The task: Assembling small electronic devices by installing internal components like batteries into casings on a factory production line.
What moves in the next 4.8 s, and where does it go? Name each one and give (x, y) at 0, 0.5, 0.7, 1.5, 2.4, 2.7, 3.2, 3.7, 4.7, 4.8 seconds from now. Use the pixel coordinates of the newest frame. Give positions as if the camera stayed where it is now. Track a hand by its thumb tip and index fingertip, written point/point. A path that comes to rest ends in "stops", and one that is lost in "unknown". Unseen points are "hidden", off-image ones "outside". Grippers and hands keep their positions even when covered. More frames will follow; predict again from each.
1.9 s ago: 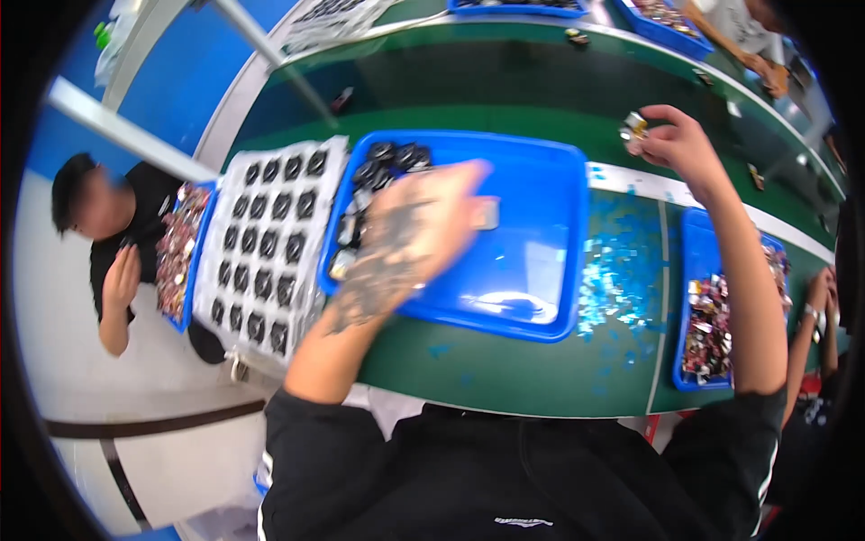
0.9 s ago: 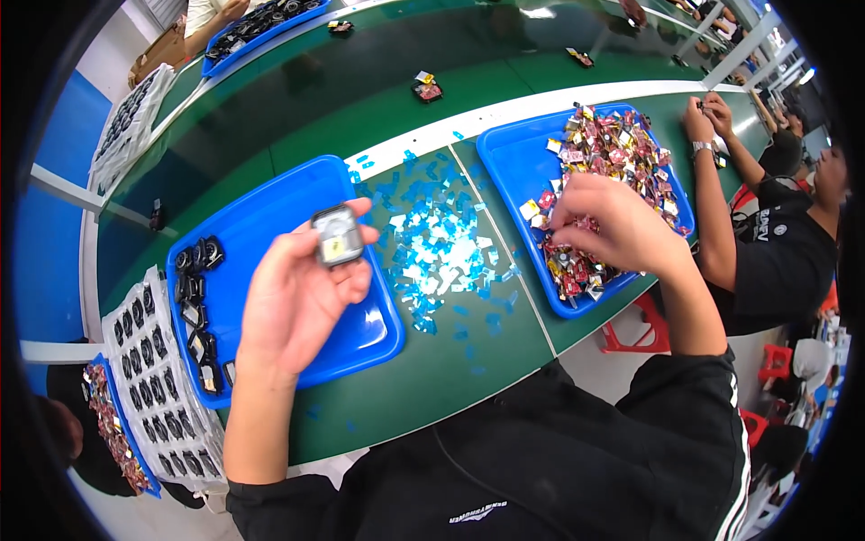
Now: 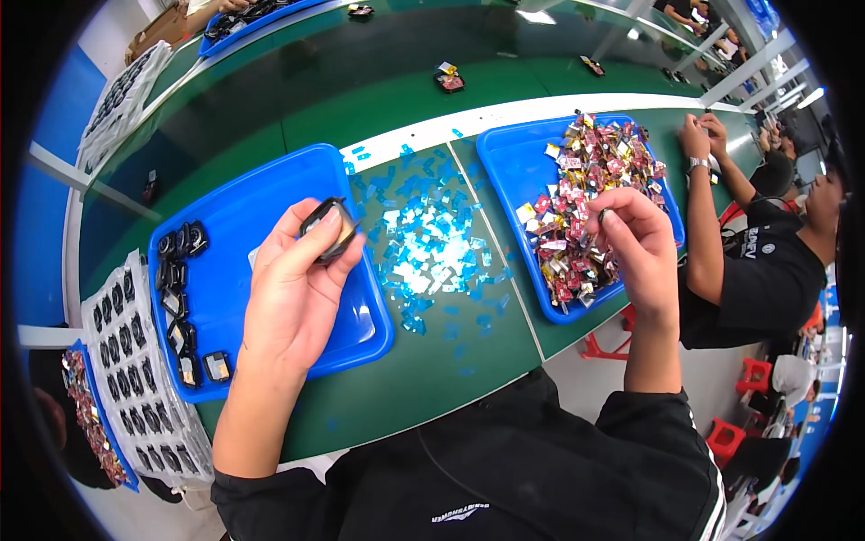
black watch casing: (328, 230) (326, 254) (348, 274) (345, 280) (319, 251) (350, 247) (399, 255) (384, 241) (370, 272) (369, 273)
red circuit board with battery: (595, 227) (376, 328) (375, 317) (382, 278) (321, 307) (354, 290) (402, 295) (397, 276) (388, 272) (387, 273)
left hand: (335, 213)/(337, 193) (399, 234)/(405, 215) (457, 298)/(448, 273) (435, 281)/(444, 272) (394, 247)/(399, 206) (411, 265)/(416, 215) (406, 278)/(418, 224) (375, 249)/(379, 189) (419, 286)/(426, 225) (421, 286)/(428, 224)
right hand: (602, 217)/(592, 205) (486, 260)/(491, 240) (463, 272)/(470, 257) (478, 254)/(466, 237) (423, 247)/(421, 233) (429, 246)/(428, 233) (432, 258)/(460, 250) (456, 272)/(463, 246) (448, 270)/(476, 221) (447, 269)/(476, 221)

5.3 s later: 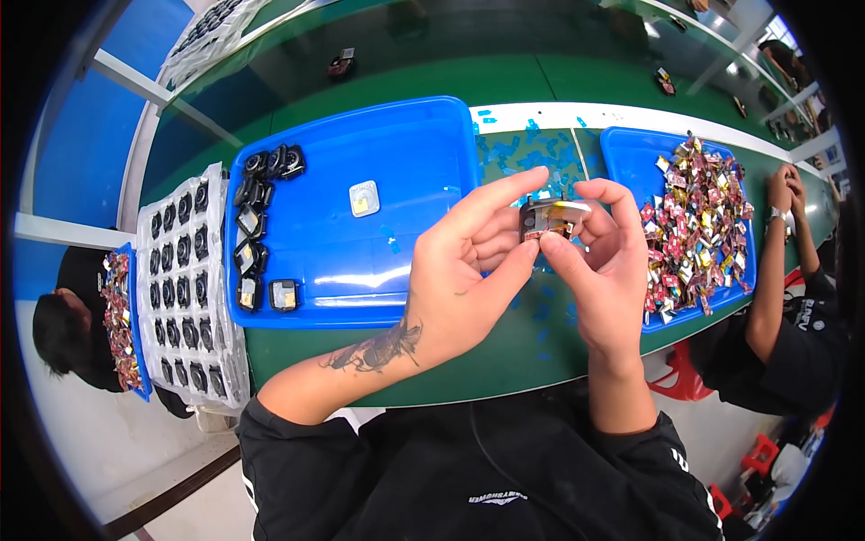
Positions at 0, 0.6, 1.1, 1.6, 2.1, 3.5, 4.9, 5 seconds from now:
black watch casing: (547, 220) (515, 66) (621, 82) stops
red circuit board with battery: (557, 223) (513, 60) (619, 77) stops
black watch casing: hidden hidden (339, 202) (526, 196) (518, 205) (530, 210) (528, 217) (510, 206)
red circuit board with battery: hidden hidden hidden hidden (639, 236) (567, 267) (556, 289) (546, 271)
left hand: (529, 245)/(536, 170) (236, 224)/(221, 215) (333, 199)/(324, 188) (525, 196)/(524, 180) (521, 201)/(515, 184) (569, 276)/(589, 236) (557, 271)/(558, 256) (553, 253)/(552, 238)
right hand: (542, 236)/(579, 185) (525, 86)/(535, 60) (617, 106)/(618, 105) (662, 270)/(668, 257) (644, 250)/(645, 237) (574, 269)/(585, 258) (588, 225)/(586, 205) (588, 234)/(584, 198)

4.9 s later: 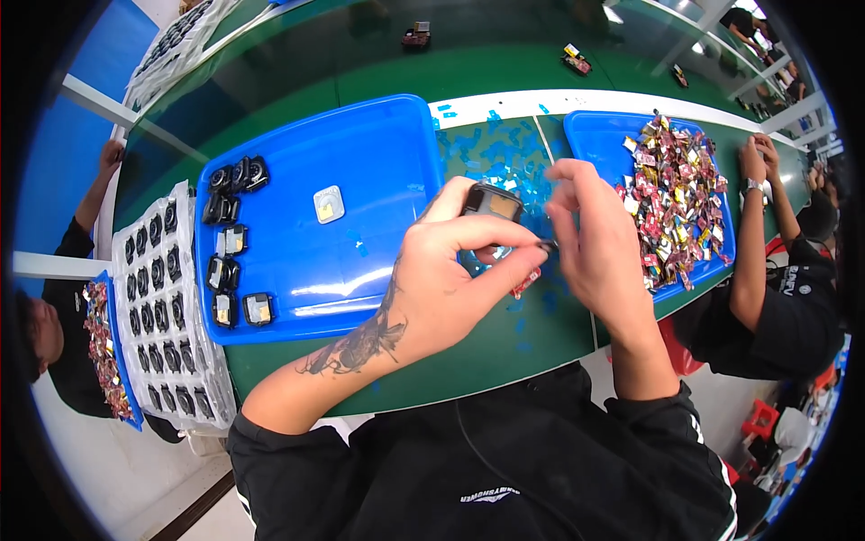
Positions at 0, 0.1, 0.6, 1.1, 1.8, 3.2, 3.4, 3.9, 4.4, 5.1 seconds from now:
black watch casing: (493, 207) (474, 198) (499, 212) (518, 197) (528, 210) (512, 221) (507, 228) (522, 237) (520, 227) (473, 187)
red circuit board with battery: (528, 277) (517, 261) (542, 246) (532, 246) (540, 260) (542, 254) (537, 264) (537, 253) (531, 251) (491, 211)
left hand: (528, 259)/(528, 244) (522, 242)/(520, 226) (491, 215)/(495, 158) (511, 229)/(515, 173) (515, 243)/(522, 187) (506, 252)/(531, 232) (506, 263)/(518, 242) (518, 262)/(536, 224) (514, 254)/(531, 204) (484, 206)/(467, 129)
right hand: (557, 211)/(553, 190) (557, 219)/(550, 184) (549, 214)/(549, 203) (533, 221)/(529, 201) (535, 229)/(539, 219) (560, 248)/(561, 237) (554, 241)/(555, 239) (547, 244)/(567, 210) (536, 239)/(568, 223) (526, 208)/(548, 147)

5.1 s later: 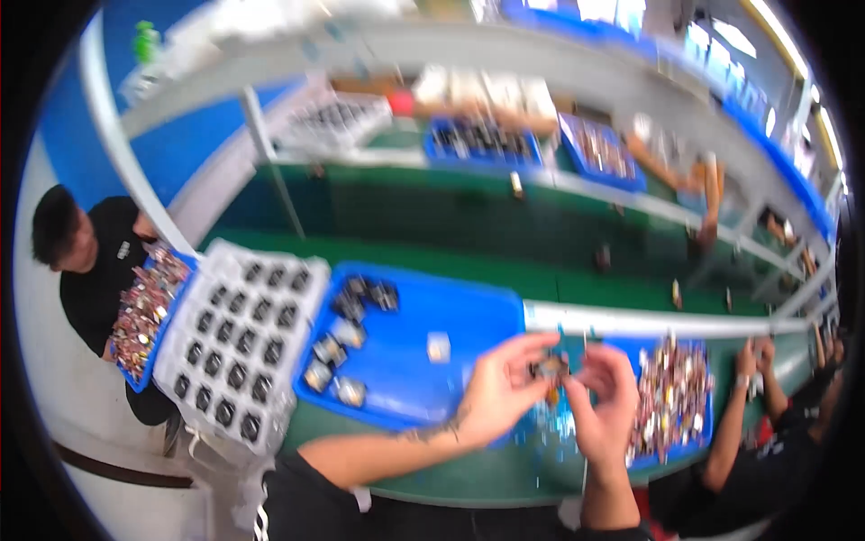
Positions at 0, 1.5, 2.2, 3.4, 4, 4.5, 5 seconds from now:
black watch casing: (547, 368) (171, 220) (295, 202) hidden hidden hidden hidden
red circuit board with battery: (553, 383) (172, 244) (297, 218) hidden hidden hidden hidden
clear plastic container of parts: hidden hidden (474, 357) (455, 386) stops
left hand: (550, 379)/(552, 335) (151, 258)/(139, 200) (283, 225)/(286, 160) (443, 289)/(452, 245) (432, 302)/(445, 259) (409, 297)/(420, 253) (425, 258)/(442, 206)
right hand: (572, 385)/(592, 355) (418, 24)/outside (492, 426)/(484, 415) (501, 408)/(502, 408) (493, 412)/(498, 410) (497, 402)/(493, 399) (510, 359)/(514, 356)

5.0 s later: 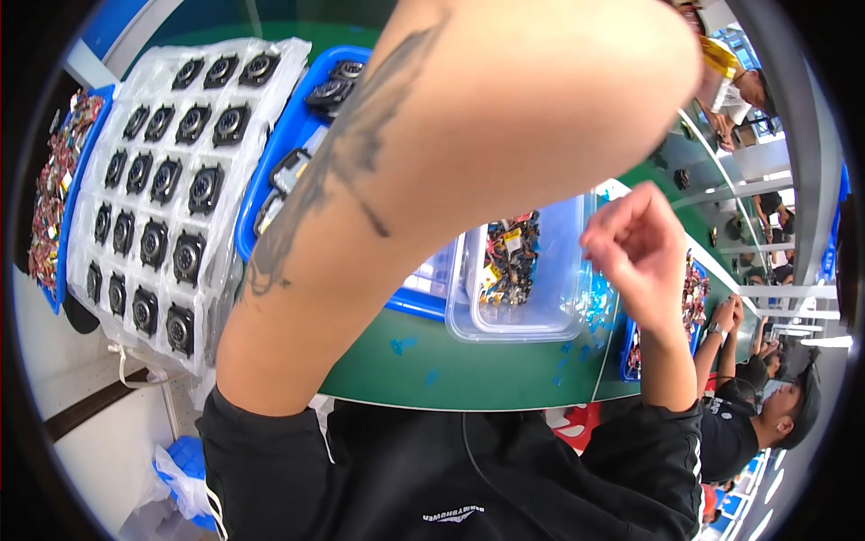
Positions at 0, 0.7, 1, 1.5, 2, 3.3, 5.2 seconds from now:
black watch casing: hidden (431, 58) (440, 129) hidden hidden hidden (622, 291)
red circuit board with battery: hidden (455, 66) (450, 133) hidden hidden hidden (641, 308)
clear plastic container of parts: (520, 264) (508, 218) (515, 222) (586, 67) hidden hidden hidden
left hand: (692, 36)/outside (458, 60)/(437, 27) (456, 138)/(423, 109) unknown
right hand: (601, 239)/(607, 235) (594, 219)/(579, 205) (585, 223)/(565, 195) (732, 66)/(676, 2) unknown

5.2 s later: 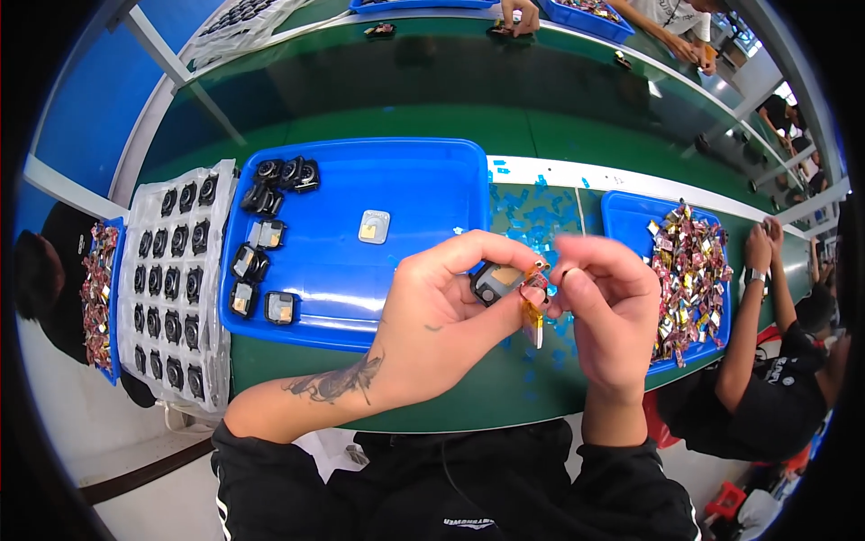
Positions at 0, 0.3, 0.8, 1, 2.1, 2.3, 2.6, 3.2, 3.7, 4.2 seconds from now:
black watch casing: (497, 283) (502, 284) (510, 292) (512, 295) (526, 312) (527, 312) (510, 300) (521, 289) (527, 284) (516, 273)
red circuit board with battery: (535, 295) (539, 297) (547, 301) (550, 302) (559, 325) (557, 323) (549, 309) (545, 308) (534, 313) (526, 300)
left hand: (530, 298)/(533, 264) (530, 298)/(537, 264) (535, 309)/(545, 278) (537, 310)/(546, 280) (544, 316)/(556, 293) (535, 314)/(552, 293) (533, 315)/(548, 285) (528, 322)/(535, 223) (525, 313)/(534, 225) (517, 291)/(510, 222)
right hand: (566, 278)/(558, 250) (569, 284)/(577, 264) (572, 278)/(576, 265) (566, 281)/(569, 271) (568, 291)/(576, 276) (573, 288)/(569, 273) (572, 284)/(570, 259) (548, 298)/(569, 251) (552, 299)/(577, 242) (535, 289)/(553, 231)

